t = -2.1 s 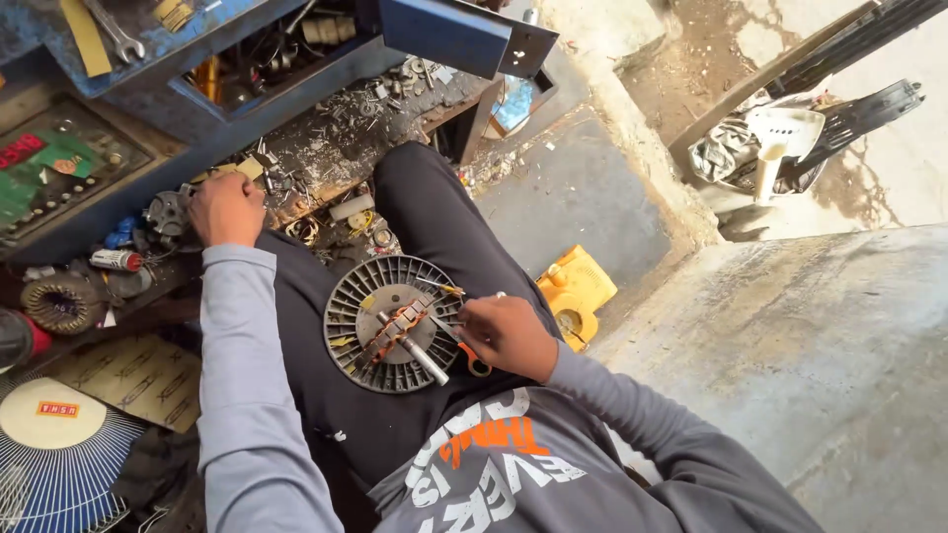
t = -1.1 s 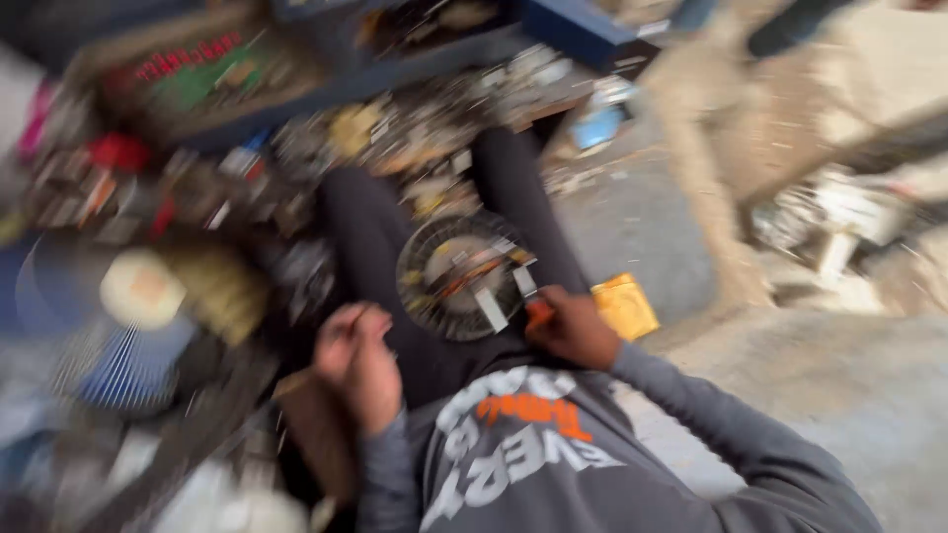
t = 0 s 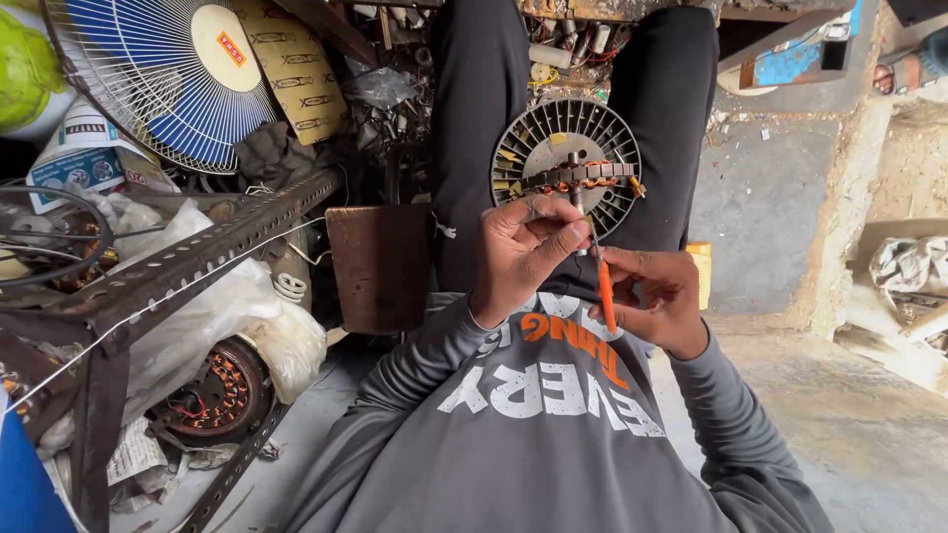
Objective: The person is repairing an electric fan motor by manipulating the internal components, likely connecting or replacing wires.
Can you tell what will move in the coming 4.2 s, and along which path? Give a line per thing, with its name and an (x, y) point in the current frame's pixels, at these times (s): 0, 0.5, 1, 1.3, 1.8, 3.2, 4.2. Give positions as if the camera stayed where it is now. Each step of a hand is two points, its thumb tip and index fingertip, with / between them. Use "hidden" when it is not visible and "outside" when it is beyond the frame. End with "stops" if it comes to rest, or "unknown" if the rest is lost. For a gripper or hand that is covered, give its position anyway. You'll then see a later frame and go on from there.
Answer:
orange-handled scissors: (604, 278) (604, 275) (602, 275) (619, 276) (605, 281) (618, 284) (612, 221)
small yellowish insulation paper piece: (587, 221) (585, 218) (585, 231) (574, 203) (588, 228) (595, 232) (579, 259)
left hand: (581, 229)/(580, 219) (579, 224)/(580, 219) (580, 233)/(579, 230) (571, 229)/(572, 199) (580, 236)/(575, 226) (590, 238)/(585, 230) (568, 259)/(563, 248)
right hand: (595, 312)/(597, 251) (598, 306)/(599, 250) (601, 300)/(603, 250) (614, 305)/(619, 253) (594, 314)/(605, 253) (609, 314)/(613, 252) (586, 265)/(589, 249)

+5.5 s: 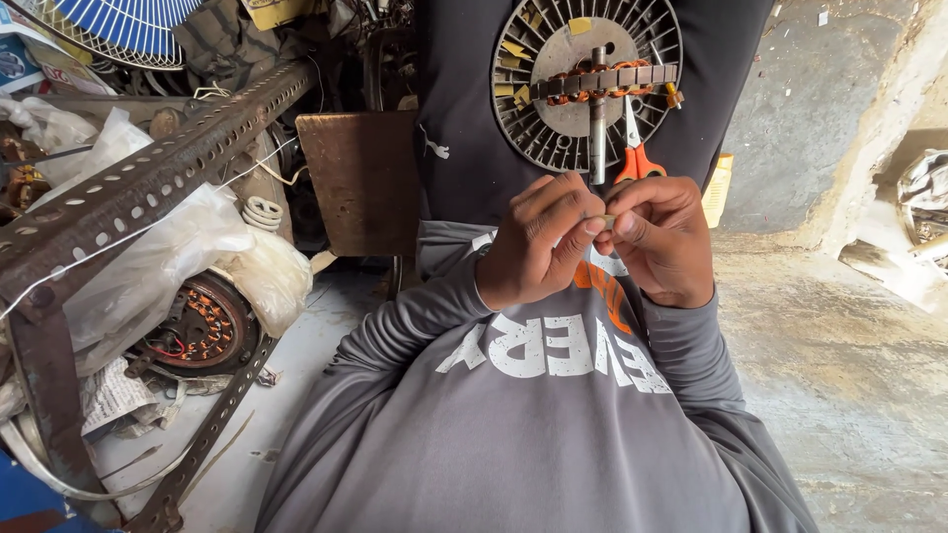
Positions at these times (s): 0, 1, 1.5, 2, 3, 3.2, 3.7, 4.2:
small yellowish insulation paper piece: (607, 221) (616, 233) (620, 233) (616, 221) (620, 228) (622, 228) (619, 234) (628, 230)
left hand: (605, 220)/(596, 223) (611, 232)/(613, 226) (619, 230)/(614, 229) (613, 227)/(605, 211) (615, 223)/(612, 222) (620, 227)/(615, 222) (619, 231)/(614, 222) (631, 231)/(626, 221)
right hand: (623, 218)/(616, 209) (618, 236)/(621, 229) (624, 228)/(625, 225) (623, 218)/(628, 216) (622, 232)/(627, 222) stops

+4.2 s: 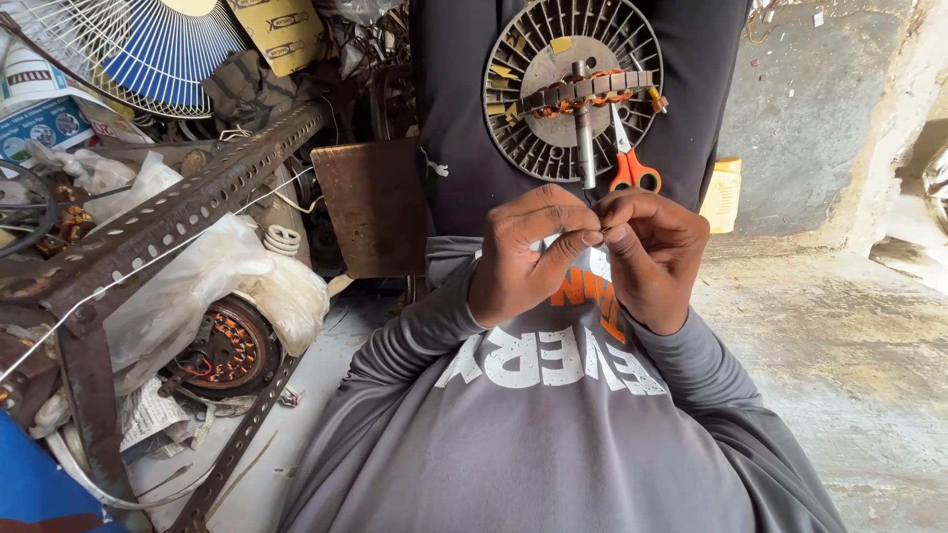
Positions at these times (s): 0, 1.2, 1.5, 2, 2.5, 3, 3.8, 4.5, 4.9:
small yellowish insulation paper piece: (601, 231) (586, 191) (594, 138) hidden hidden hidden hidden hidden hidden
left hand: (601, 231)/(596, 222) (565, 184)/(560, 167) (573, 127)/(554, 93) (559, 120)/(559, 72) (567, 108)/(567, 75) (570, 103)/(564, 74) (574, 114)/(563, 83) (590, 120)/(572, 87) (590, 118)/(568, 89)
right hand: (605, 229)/(606, 226) (600, 187)/(603, 181) (600, 139)/(609, 140) (588, 113)/(596, 111) (590, 112)/(595, 109) (589, 104)/(589, 97) (589, 109)/(615, 105) (594, 110)/(636, 120) (592, 107)/(631, 123)

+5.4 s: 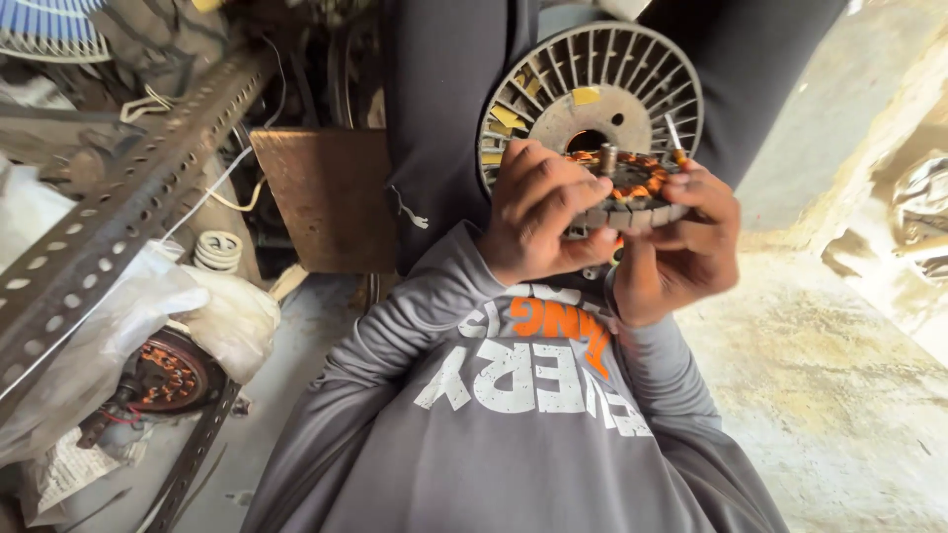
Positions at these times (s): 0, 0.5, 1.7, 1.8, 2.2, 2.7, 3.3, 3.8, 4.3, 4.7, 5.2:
orange-handled scissors: (621, 249) (621, 249) (639, 251) (637, 251) (633, 255) (633, 270) (686, 325) (679, 348) (613, 354) (615, 355) (620, 356)
copper-wound stator with shaft: (615, 192) (611, 236) (637, 241) stops
left hand: (616, 231)/(604, 182) (603, 233)/(601, 190) outside outside outside outside outside (493, 282)/(489, 266) (601, 362)/(606, 345) (608, 365)/(613, 353) (611, 353)/(617, 337)
right hand: (640, 219)/(656, 239) (623, 228)/(630, 236) (624, 278)/(656, 249) (623, 278)/(654, 249) (619, 280)/(647, 250) (630, 297)/(642, 269) (676, 356)/(690, 328) (655, 382)/(685, 343) (592, 389)/(601, 329) (592, 385)/(603, 326) (603, 381)/(611, 331)

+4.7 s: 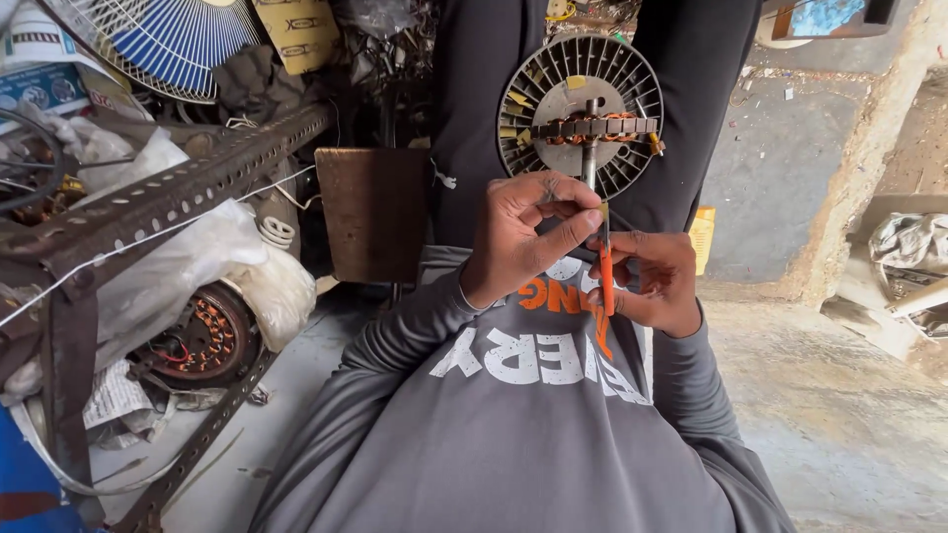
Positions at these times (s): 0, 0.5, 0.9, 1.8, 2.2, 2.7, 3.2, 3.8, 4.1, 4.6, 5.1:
orange-handled scissors: (606, 262) (606, 262) (607, 262) (608, 255) (642, 241) (623, 196) (628, 185) stops
small yellowish insulation paper piece: (604, 210) (606, 205) (609, 209) (607, 197) (602, 198) (593, 202) (601, 210) (606, 225) (609, 233) (613, 242) (614, 249)
left hand: (593, 215)/(596, 207) (595, 213)/(598, 200) (601, 217)/(602, 207) (594, 202)/(596, 194) (591, 204)/(590, 199) (581, 205)/(584, 191) (590, 217)/(588, 202) (599, 232)/(590, 204) (600, 233)/(583, 196) (610, 245)/(590, 222) (608, 251)/(591, 235)
right hand: (590, 297)/(594, 243) (599, 290)/(601, 244) (600, 289)/(605, 244) (595, 281)/(606, 238) (624, 251)/(647, 213) (626, 216)/(632, 190) (629, 204)/(645, 189) (617, 222)/(620, 220) (622, 232)/(622, 226) (626, 245)/(621, 242) (621, 252)/(618, 246)

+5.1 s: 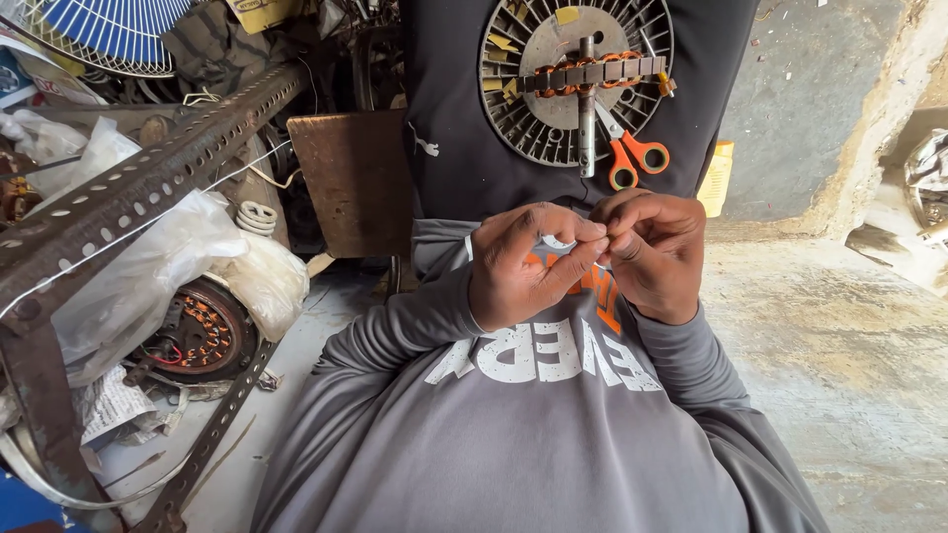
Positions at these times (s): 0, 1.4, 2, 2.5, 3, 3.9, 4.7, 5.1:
small yellowish insulation paper piece: (609, 237) (611, 247) (612, 245) (606, 224) (610, 219) (607, 251) (622, 276) (610, 256)
left hand: (601, 240)/(580, 226) (603, 238)/(586, 233) (610, 238)/(593, 233) (601, 224)/(571, 211) (612, 233)/(600, 218) (606, 258)/(593, 251) (626, 280)/(617, 266) (612, 259)/(600, 245)
right hand: (617, 239)/(614, 231) (619, 245)/(616, 236) (616, 241)/(618, 235) (603, 232)/(613, 216) (620, 217)/(610, 203) (620, 253)/(612, 235) (627, 273)/(626, 261) (617, 242)/(619, 240)

